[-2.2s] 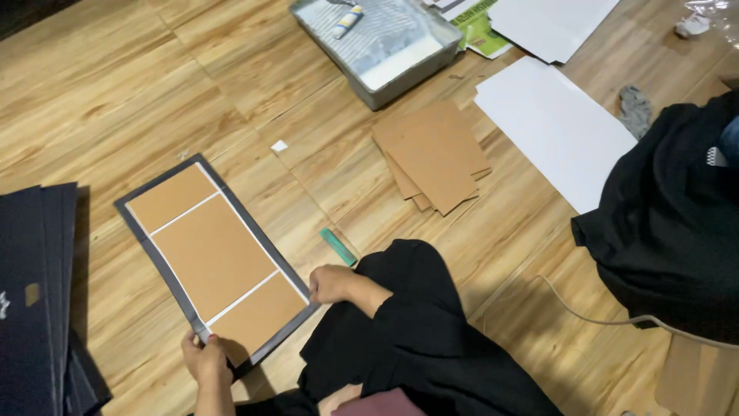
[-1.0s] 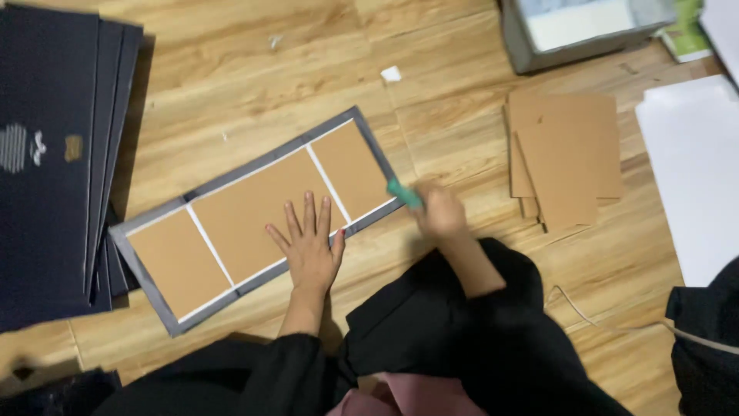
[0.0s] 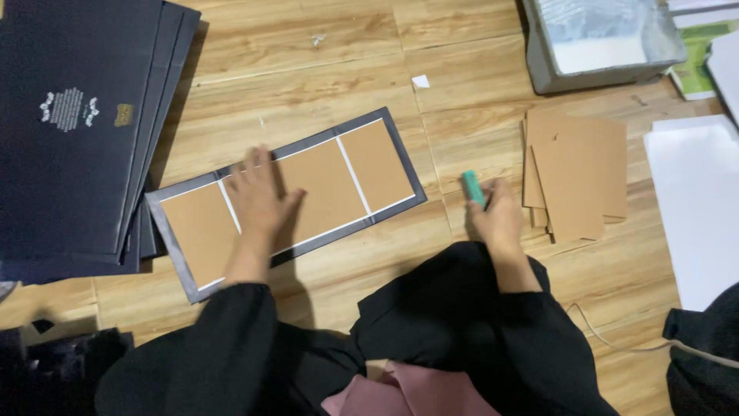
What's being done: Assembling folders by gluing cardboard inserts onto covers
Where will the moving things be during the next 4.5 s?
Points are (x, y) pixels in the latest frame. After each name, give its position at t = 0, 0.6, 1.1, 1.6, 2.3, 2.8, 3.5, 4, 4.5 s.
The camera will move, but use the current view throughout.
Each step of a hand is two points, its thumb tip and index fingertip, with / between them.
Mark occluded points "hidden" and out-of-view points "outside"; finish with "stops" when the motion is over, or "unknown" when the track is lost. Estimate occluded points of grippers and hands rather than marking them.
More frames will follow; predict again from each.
navy folder cover with cardboard inserts: (293, 199) (300, 178) (314, 147) (312, 171) (315, 164) (314, 167) (311, 176) (383, 166) (365, 157)
green utility knife: (475, 192) (483, 215) (482, 210) (413, 188) (350, 126) (390, 257) (459, 226) stops
left hand: (304, 199)/(269, 153) (277, 134)/(285, 111) (359, 228)/(344, 194) (339, 237)/(322, 208) (340, 232)/(321, 195) (323, 241)/(298, 210) (329, 266)/(309, 238) (327, 283)/(332, 283) (317, 264)/(330, 261)
right hand: (468, 208)/(481, 196) (420, 228)/(432, 232) (468, 215)/(484, 199) (411, 193)/(415, 179) (355, 139)/(356, 127) (399, 261)/(400, 247) (373, 307)/(385, 262) (410, 250)/(421, 249) (418, 237)/(424, 234)

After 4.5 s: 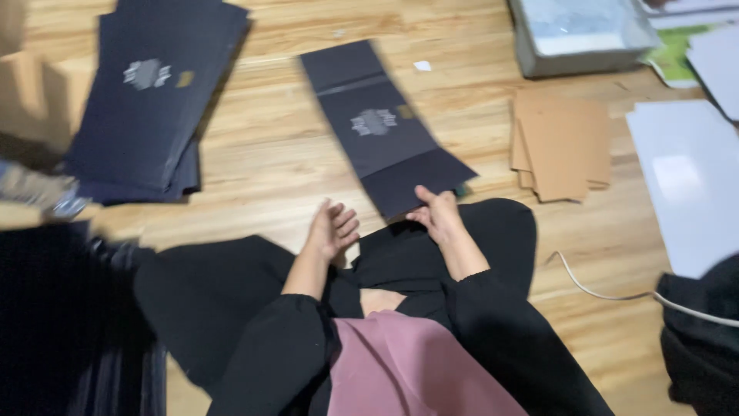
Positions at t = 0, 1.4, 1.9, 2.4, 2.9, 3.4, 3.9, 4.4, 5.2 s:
navy folder cover with cardboard inserts: (376, 125) (330, 92) (340, 167) (346, 162) (351, 160) (335, 105) (168, 89) (150, 85) (149, 78)
green utility knife: (461, 190) (461, 190) (461, 190) (461, 190) (461, 190) (461, 190) (461, 190) (465, 178) (515, 177)
left hand: (329, 200)/(340, 207) (181, 185)/(173, 174) (253, 207)/(254, 191) (273, 209)/(268, 210) (272, 208)/(268, 212) (250, 179)/(253, 175) (181, 185)/(166, 196) (161, 179)/(126, 188) (183, 174)/(156, 167)
right hand: (419, 190)/(426, 192) (458, 74)/(464, 65) (462, 145)/(468, 140) (445, 155)/(451, 162) (445, 157)/(451, 163) (466, 70)/(467, 64) (389, 154)/(396, 128) (463, 184)/(472, 166) (509, 178)/(528, 171)

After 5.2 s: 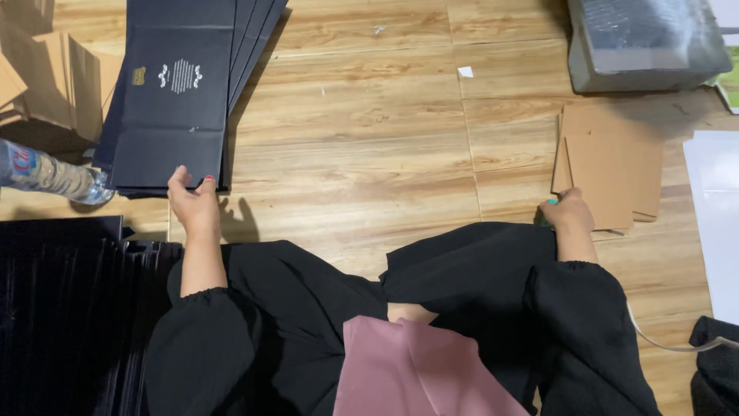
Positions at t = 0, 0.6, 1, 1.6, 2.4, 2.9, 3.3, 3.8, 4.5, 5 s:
navy folder cover with cardboard inserts: (178, 76) (197, 78) stops
navy folder cover with cardboard inserts and white flaps: hidden (419, 47) (424, 34) (378, 115) (370, 122) (367, 126) (363, 128) (369, 114) (367, 118) (361, 123)
left hand: (208, 178)/(181, 169) (242, 168)/(221, 149) (372, 122)/(371, 99) (363, 206)/(370, 189) (415, 121)/(429, 122) (385, 115)/(411, 90) (396, 85)/(404, 83) (386, 142)/(418, 122) (386, 146)/(414, 125) (372, 174)/(408, 130)
right hand: (543, 204)/(565, 199) (517, 163)/(530, 151) (416, 109)/(422, 91) (407, 198)/(409, 167) (418, 169)/(441, 147) (419, 168)/(428, 124) (422, 169)/(419, 126) (422, 182)/(428, 140) (432, 219)/(433, 198) (544, 214)/(561, 210)

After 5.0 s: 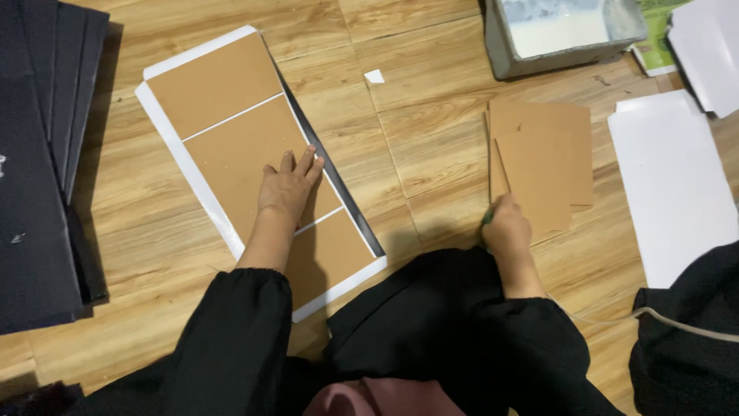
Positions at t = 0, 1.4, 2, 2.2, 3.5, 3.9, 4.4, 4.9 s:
green utility knife: (488, 217) (375, 266) (292, 123) (286, 134) outside outside (261, 30) (250, 59)
left hand: (288, 226)/(318, 164) (294, 192)/(321, 168) (295, 195)/(317, 170) (326, 213)/(315, 169) (322, 201)/(313, 161) (321, 200)/(315, 159) (322, 211)/(315, 169) (322, 210)/(316, 175)
right hand: (484, 219)/(500, 211) (379, 273)/(375, 261) (306, 138)/(306, 123) (302, 149)/(299, 136) outside outside (270, 51)/(271, 29) (267, 76)/(269, 60)

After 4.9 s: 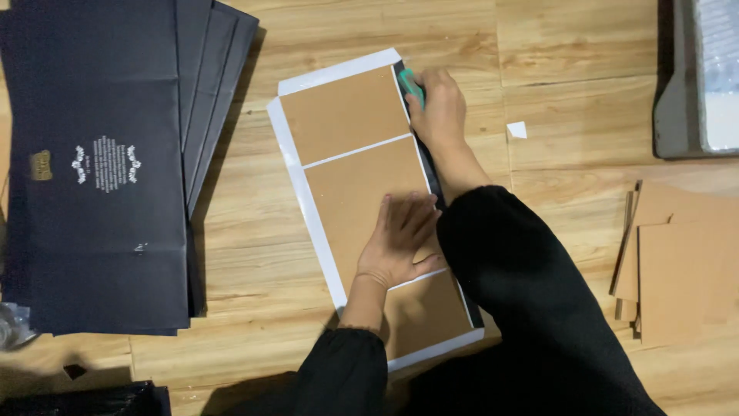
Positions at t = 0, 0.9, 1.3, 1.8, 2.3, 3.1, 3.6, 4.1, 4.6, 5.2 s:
green utility knife: (412, 89) (407, 73) (422, 78) (438, 207) (411, 98) (477, 257) (503, 280) (591, 262) (570, 272) (570, 272)
navy folder cover with cardboard inserts and white flaps: (372, 220) (372, 220) (372, 220) (372, 220) (372, 220) (372, 220) (380, 217) (405, 223) (479, 280) (385, 232)
left hand: (441, 261)/(437, 217) (441, 257)/(436, 216) (441, 259)/(440, 214) (440, 263)/(431, 227) (442, 261)/(430, 202) (439, 290)/(456, 218) (450, 266)/(468, 249) (465, 278)/(453, 274) (509, 236)/(432, 222) (394, 250)/(433, 206)
right hand: (409, 98)/(417, 81) (405, 86)/(408, 68) (420, 94)/(428, 77) (439, 209)/(442, 198) (411, 111)/(420, 102) (475, 286)/(495, 269) (514, 308)/(525, 291) (596, 267)/(630, 266) (591, 336)/(524, 294) (445, 291)/(468, 247)

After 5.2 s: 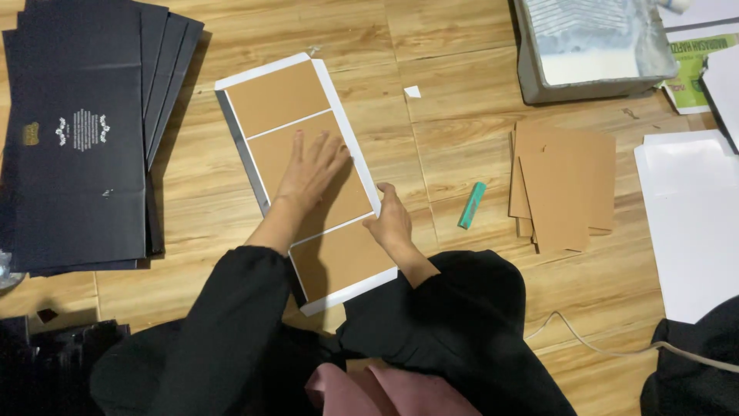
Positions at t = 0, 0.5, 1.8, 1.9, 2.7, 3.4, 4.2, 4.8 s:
green utility knife: (471, 205) (471, 205) (471, 205) (472, 208) (372, 231) (339, 127) (325, 103) (316, 94)
left hand: (323, 197)/(347, 153) (347, 167)/(354, 163) (355, 216)/(363, 187) (349, 211)/(360, 188) (340, 206)/(354, 187) (338, 209)/(349, 193) (333, 201)/(347, 190) (334, 203)/(347, 190)
right hand: (366, 226)/(381, 187) (364, 229)/(367, 192) (422, 211)/(445, 192) (464, 201)/(500, 191) (379, 238)/(374, 228) (338, 137)/(343, 126) (325, 114)/(332, 105) (318, 103)/(322, 92)

